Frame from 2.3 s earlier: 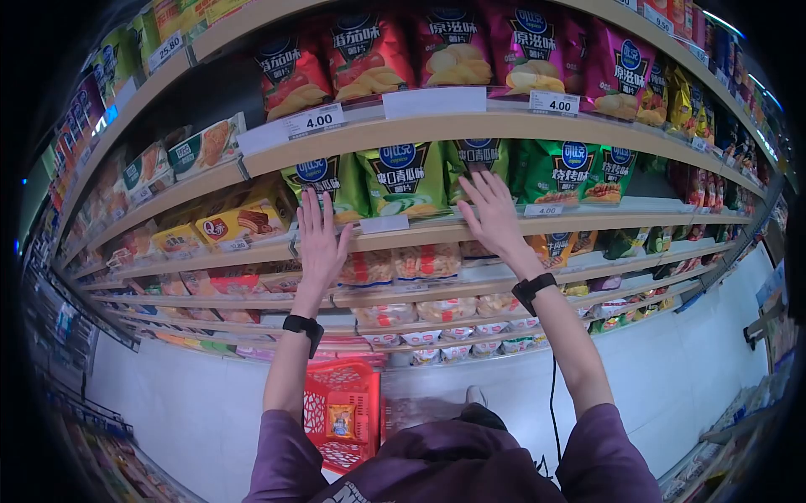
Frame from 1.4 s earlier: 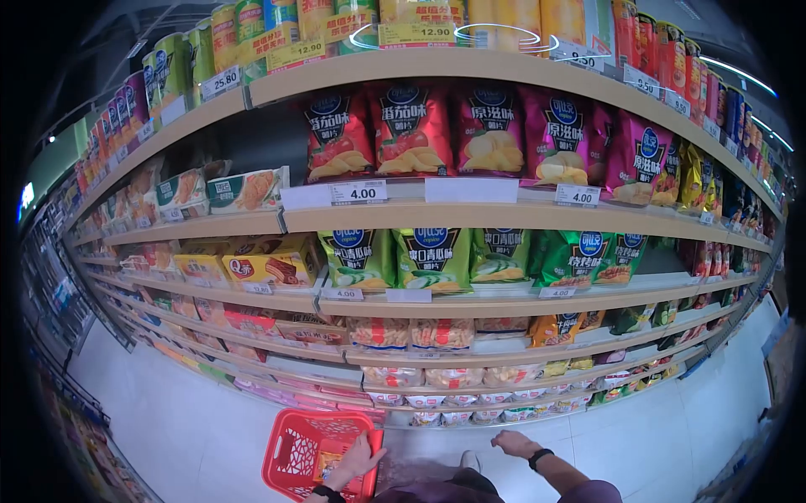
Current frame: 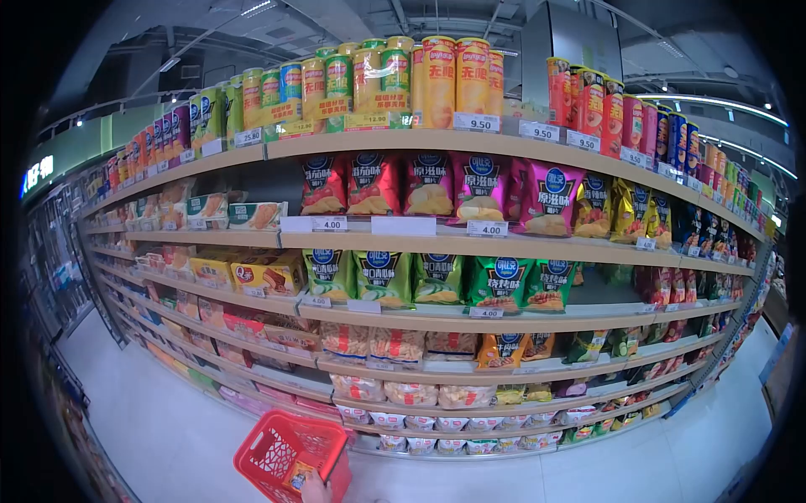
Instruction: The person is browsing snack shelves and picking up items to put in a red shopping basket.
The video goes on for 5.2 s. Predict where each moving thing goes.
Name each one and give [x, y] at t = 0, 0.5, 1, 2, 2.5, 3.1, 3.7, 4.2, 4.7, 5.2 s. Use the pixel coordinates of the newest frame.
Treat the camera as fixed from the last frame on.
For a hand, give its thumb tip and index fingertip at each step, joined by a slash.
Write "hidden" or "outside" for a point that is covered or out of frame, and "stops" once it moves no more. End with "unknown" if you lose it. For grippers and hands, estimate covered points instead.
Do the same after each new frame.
red shopping basket: hidden hidden hidden [350, 502] [340, 498] [309, 481] [331, 489] outside outside [340, 482]
yellow beef-flavor chip bag: [301, 475] [301, 475] [301, 475] [301, 475] [301, 475] [301, 475] [301, 475] [327, 492] [326, 491] [307, 485]

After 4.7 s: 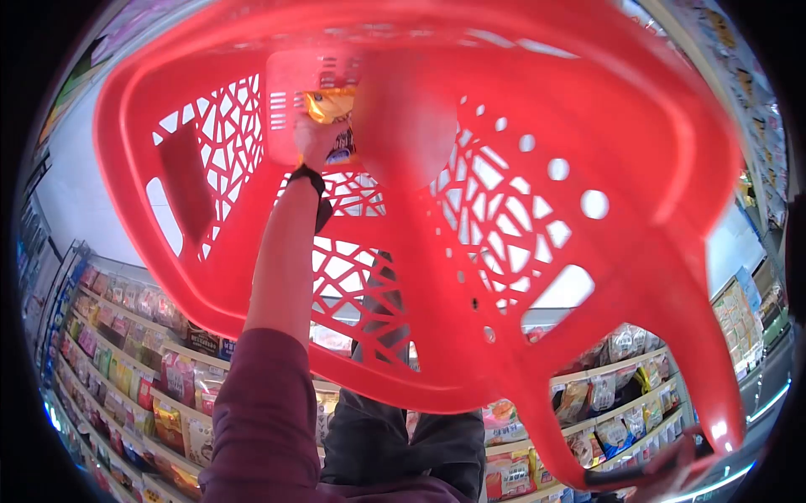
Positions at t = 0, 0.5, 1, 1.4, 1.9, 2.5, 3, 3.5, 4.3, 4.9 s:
red shopping basket: [403, 201] [376, 204] [307, 198] [295, 175] [341, 211] [297, 220] stops
yellow beef-flavor chip bag: [330, 124] [273, 191] [472, 470] outside hidden hidden hidden hidden hidden hidden
left hand: [353, 124]/[318, 114] [276, 170]/[246, 158] [435, 430]/[381, 374] outside unknown
right hand: [694, 451]/[699, 436] [676, 390]/[696, 364] [643, 481]/[673, 444] outside/[629, 482] unknown

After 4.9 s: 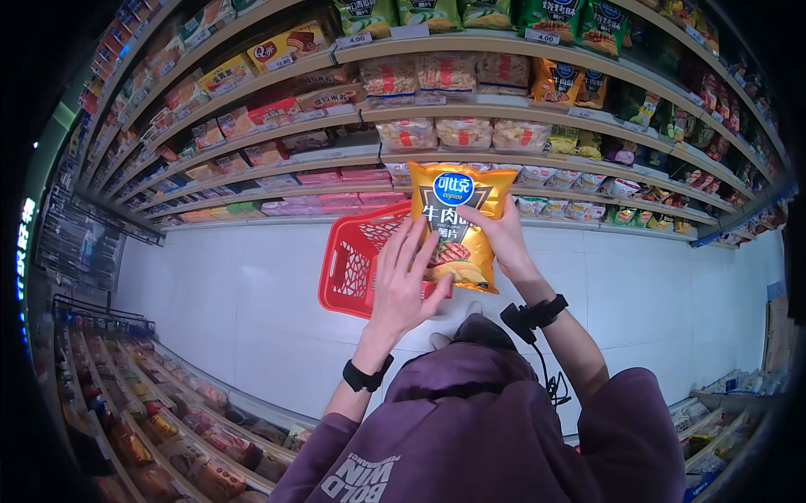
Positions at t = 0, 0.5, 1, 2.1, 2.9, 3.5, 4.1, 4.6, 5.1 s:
yellow beef-flavor chip bag: [458, 224] [406, 259] [433, 266] [415, 268] [457, 277] [540, 201] [624, 183] [625, 176] [623, 171]
left hand: [440, 273]/[426, 233] [365, 252]/[404, 234] [388, 245]/[419, 244] [421, 299]/[406, 262] [449, 269]/[445, 253] [552, 213]/[533, 188] [622, 184]/[612, 177] [630, 183]/[617, 168] [624, 193]/[610, 163]
right hand: [463, 208]/[478, 187] [436, 278]/[425, 257] [456, 259]/[461, 230] [429, 299]/[429, 253] [476, 258]/[476, 242] [562, 225]/[579, 191] [647, 176]/[625, 176] [635, 186]/[629, 170] [634, 189]/[626, 166]

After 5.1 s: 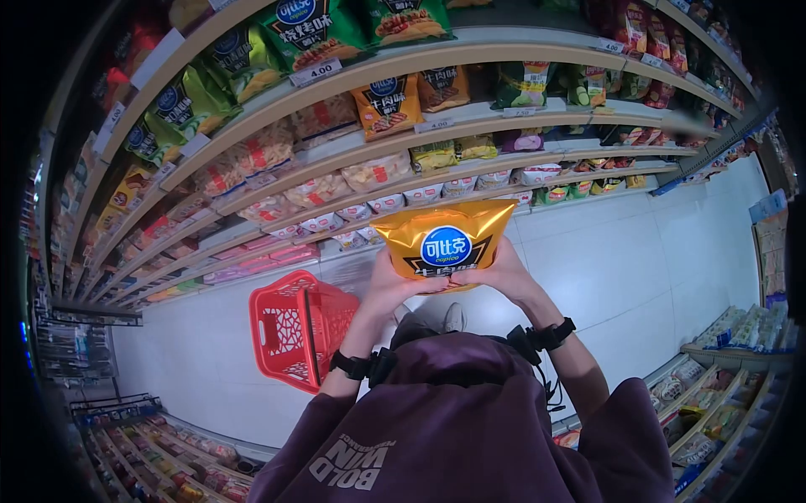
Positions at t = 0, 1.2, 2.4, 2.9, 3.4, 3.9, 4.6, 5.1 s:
yellow beef-flavor chip bag: [445, 245] [435, 247] [478, 231] [490, 236] [434, 240] [389, 249] [440, 251] [441, 257]
left hand: [444, 283]/[427, 235] [424, 251]/[424, 239] [454, 271]/[447, 231] [465, 278]/[456, 236] [437, 257]/[417, 232] [379, 255]/[402, 236] [444, 276]/[428, 238] [441, 272]/[431, 246]
right hand: [456, 278]/[458, 228] [482, 228]/[470, 225] [497, 219]/[461, 221] [513, 232]/[476, 230] [459, 230]/[458, 218] [445, 271]/[427, 235] [451, 267]/[458, 230] [449, 260]/[452, 239]

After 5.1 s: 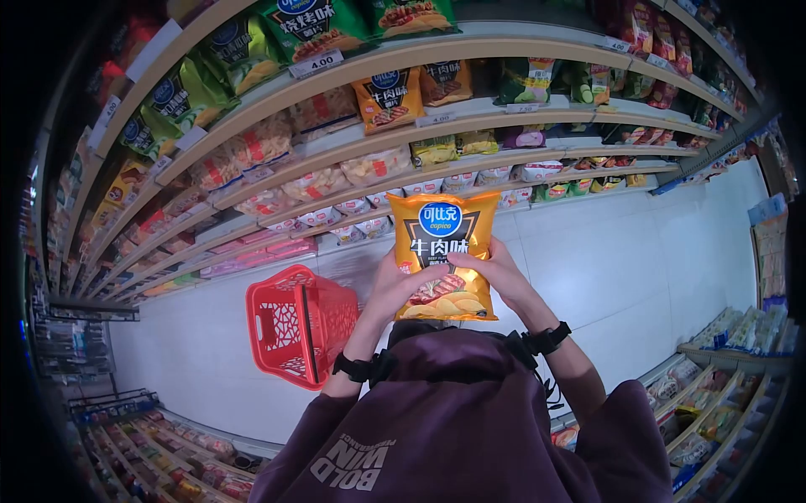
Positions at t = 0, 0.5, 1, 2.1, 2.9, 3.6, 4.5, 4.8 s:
yellow beef-flavor chip bag: [443, 255] [448, 252] [429, 252] [311, 221] [484, 102] [468, 66] [464, 78] [466, 77]

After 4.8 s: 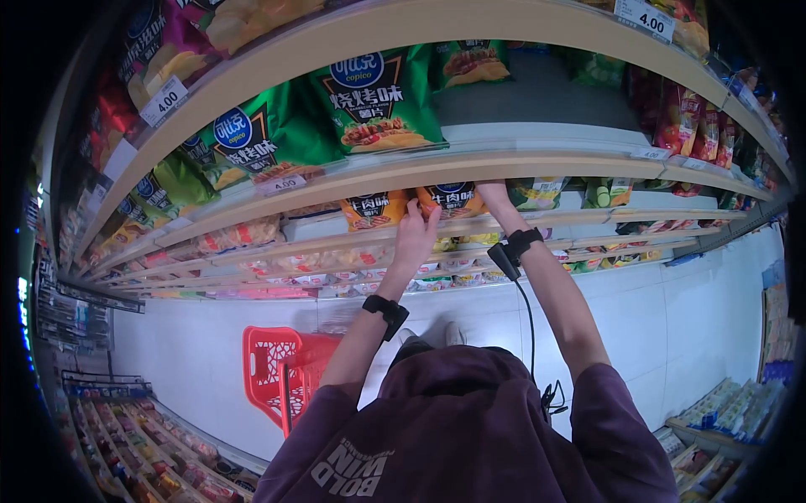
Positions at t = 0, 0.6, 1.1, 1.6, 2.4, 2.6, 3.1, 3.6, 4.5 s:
left hand: [438, 210]/[418, 204] [380, 213]/[353, 208] [381, 217]/[358, 205] [404, 220]/[369, 197] [444, 215]/[436, 177] [444, 217]/[434, 179] [431, 252]/[436, 218] [383, 223]/[364, 188] [415, 268]/[421, 254]
right hand: [468, 165]/[469, 164] [461, 172]/[471, 176] [466, 174]/[470, 187] [462, 180]/[476, 175] [450, 211]/[449, 181] [454, 207]/[453, 177] [460, 238]/[443, 213] [429, 217]/[414, 192] [410, 306]/[385, 281]

